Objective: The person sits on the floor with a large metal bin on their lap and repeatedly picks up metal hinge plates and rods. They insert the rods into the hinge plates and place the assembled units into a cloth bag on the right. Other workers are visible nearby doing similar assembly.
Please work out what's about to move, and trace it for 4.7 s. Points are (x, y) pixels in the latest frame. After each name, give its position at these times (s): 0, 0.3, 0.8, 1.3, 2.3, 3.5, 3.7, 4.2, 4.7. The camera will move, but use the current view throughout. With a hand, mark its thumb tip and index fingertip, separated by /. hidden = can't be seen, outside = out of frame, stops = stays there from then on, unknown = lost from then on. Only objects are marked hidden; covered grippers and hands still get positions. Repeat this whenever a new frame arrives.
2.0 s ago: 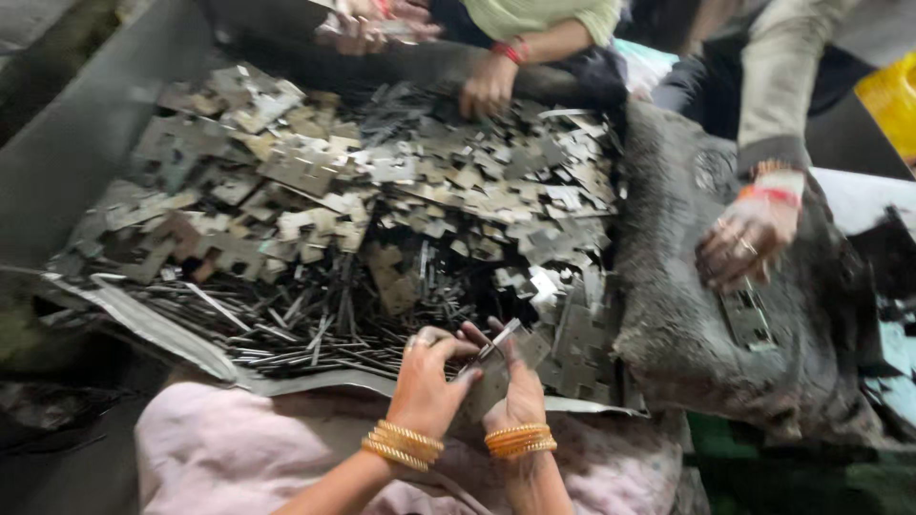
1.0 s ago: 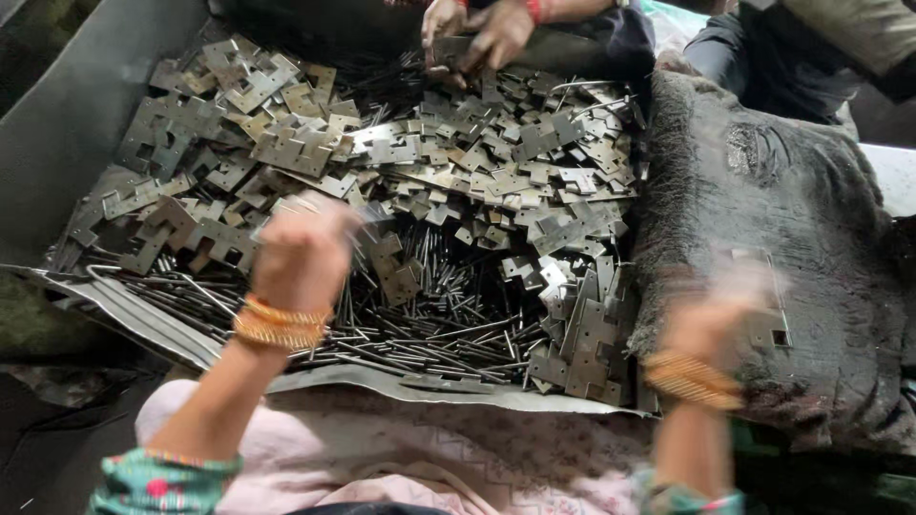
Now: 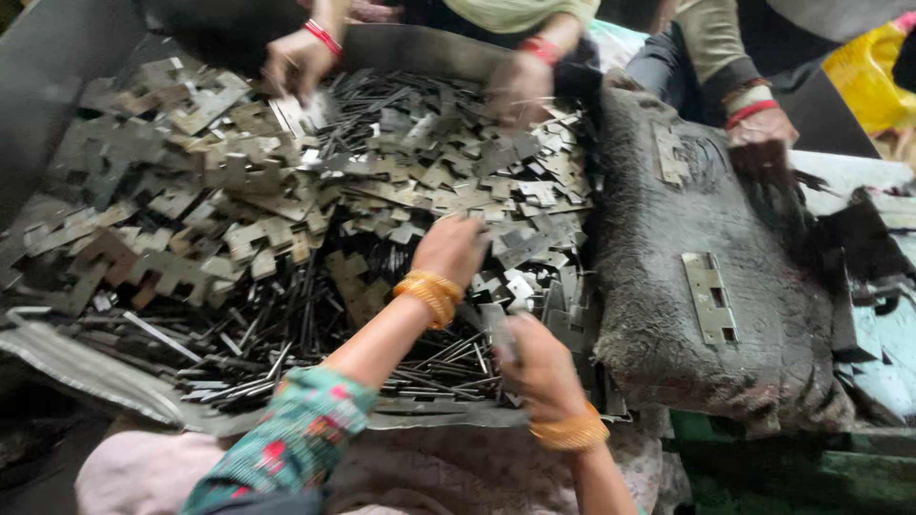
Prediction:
dark steel hinge: (499, 335) (581, 365) (466, 391) (413, 376) (750, 292) stops
shiny steel hinge: hidden hidden hidden hidden (404, 288) (472, 284) (448, 351) (379, 372) (352, 390)
left hand: (489, 239)/(477, 233) (521, 258)/(504, 229) (446, 361)/(443, 344) (414, 380)/(412, 361) (365, 261)/(373, 250) (376, 293)/(374, 295) (341, 298)/(337, 299) (350, 339)/(350, 322) (400, 370)/(400, 355)
right hand: (504, 352)/(503, 330) (572, 353)/(560, 346) (507, 347)/(474, 331) (456, 345)/(474, 313) (673, 276)/(663, 253) (505, 268)/(490, 270) (462, 306)/(456, 303) (433, 314)/(404, 312) (431, 333)/(450, 293)

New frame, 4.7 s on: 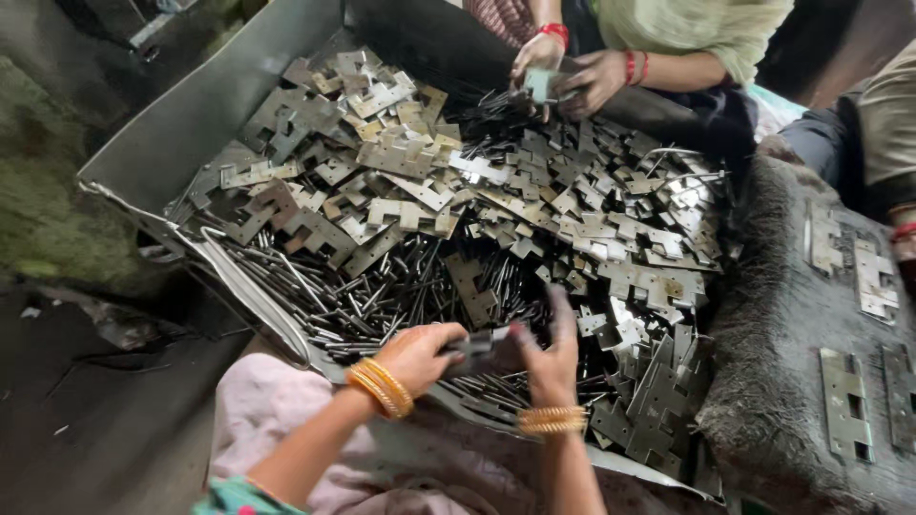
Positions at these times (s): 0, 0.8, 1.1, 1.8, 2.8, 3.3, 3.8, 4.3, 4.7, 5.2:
shiny steel hinge: (484, 352) (775, 327) (797, 323) (797, 323) (797, 323) (797, 323) (797, 323) (797, 323) hidden hidden
tarnished steel hinge: hidden hidden (468, 268) (479, 298) (526, 357) (485, 350) (537, 338) (887, 390) (870, 374) (843, 348)
pale steel hinge: hidden hidden hidden hidden hidden hidden hidden (407, 241) (431, 277) (465, 329)
brownish notched hinge plate: (471, 288) (471, 288) (471, 288) (471, 288) (522, 316) hidden hidden hidden hidden hidden
left hand: (465, 359)/(465, 345) (403, 227)/(402, 216) (458, 224)/(456, 225) (359, 295)/(363, 292) (518, 290)/(518, 274) (475, 361)/(476, 352) (399, 247)/(377, 231) (389, 226)/(380, 223) (396, 246)/(395, 244) (444, 326)/(442, 315)
right hand: (504, 330)/(529, 296) (734, 333)/(772, 331) (626, 318)/(626, 301) (494, 297)/(494, 297) (549, 335)/(522, 320) (498, 322)/(497, 310) (539, 356)/(549, 337) (873, 394)/(902, 404) (835, 361)/(892, 366) (474, 353)/(464, 324)

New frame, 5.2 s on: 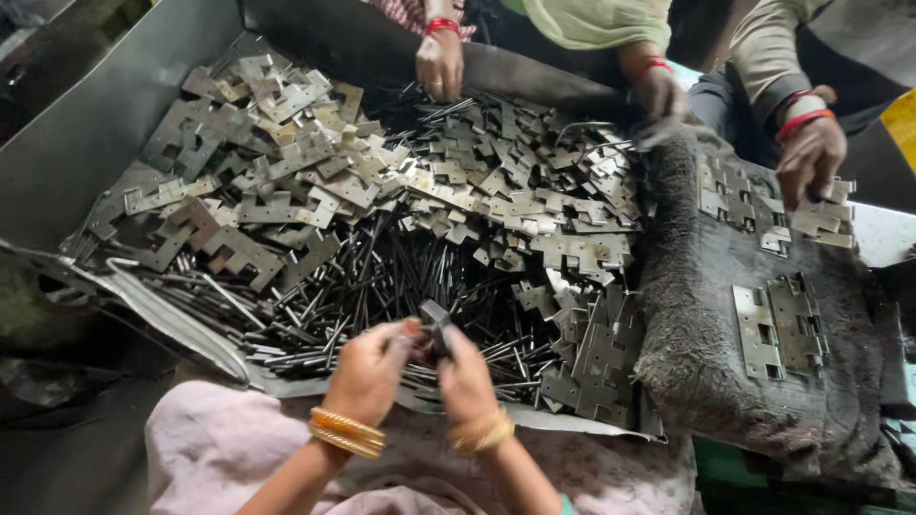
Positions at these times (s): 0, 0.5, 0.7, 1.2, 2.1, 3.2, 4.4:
pale steel hinge: (434, 332) (444, 301) (463, 273) (702, 452) (528, 412) (686, 329) hidden
left hand: (409, 331)/(408, 320) (383, 351)/(376, 351) (387, 347)/(377, 350) (611, 349)/(616, 341) (505, 390)/(503, 382) (277, 235)/(274, 216) (329, 314)/(330, 303)
right hand: (446, 355)/(434, 327) (462, 297)/(461, 295) (472, 281)/(471, 270) (729, 434)/(719, 416) (561, 393)/(524, 367) (685, 340)/(715, 341) (403, 199)/(401, 209)

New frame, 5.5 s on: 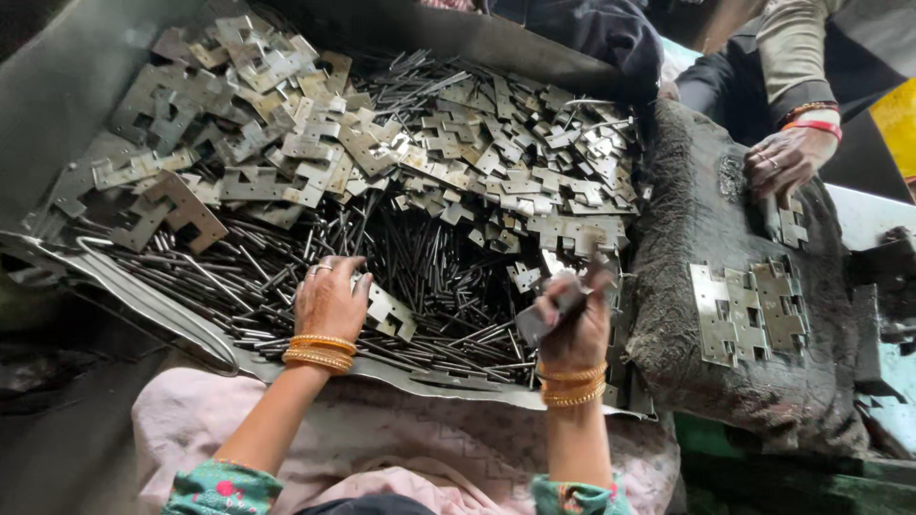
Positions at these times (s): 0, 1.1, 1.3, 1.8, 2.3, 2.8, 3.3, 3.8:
grey steel hinge: (558, 305) (519, 408) (508, 398) (465, 386) (491, 367) (657, 294) (721, 308) hidden
grey hinge plate: hidden hidden hidden hidden hidden hidden (469, 388) (454, 329)
left hand: (368, 274)/(359, 261) (388, 296)/(387, 277) (354, 308)/(355, 303) (494, 341)/(499, 332) (465, 384)/(463, 382) (370, 283)/(370, 286) (479, 333)/(488, 319) (371, 294)/(382, 287)
right hand: (614, 268)/(588, 242) (526, 373)/(513, 358) (507, 370)/(500, 348) (517, 328)/(469, 316) (511, 347)/(527, 319) (646, 307)/(656, 293) (482, 373)/(469, 336) (470, 333)/(469, 334)

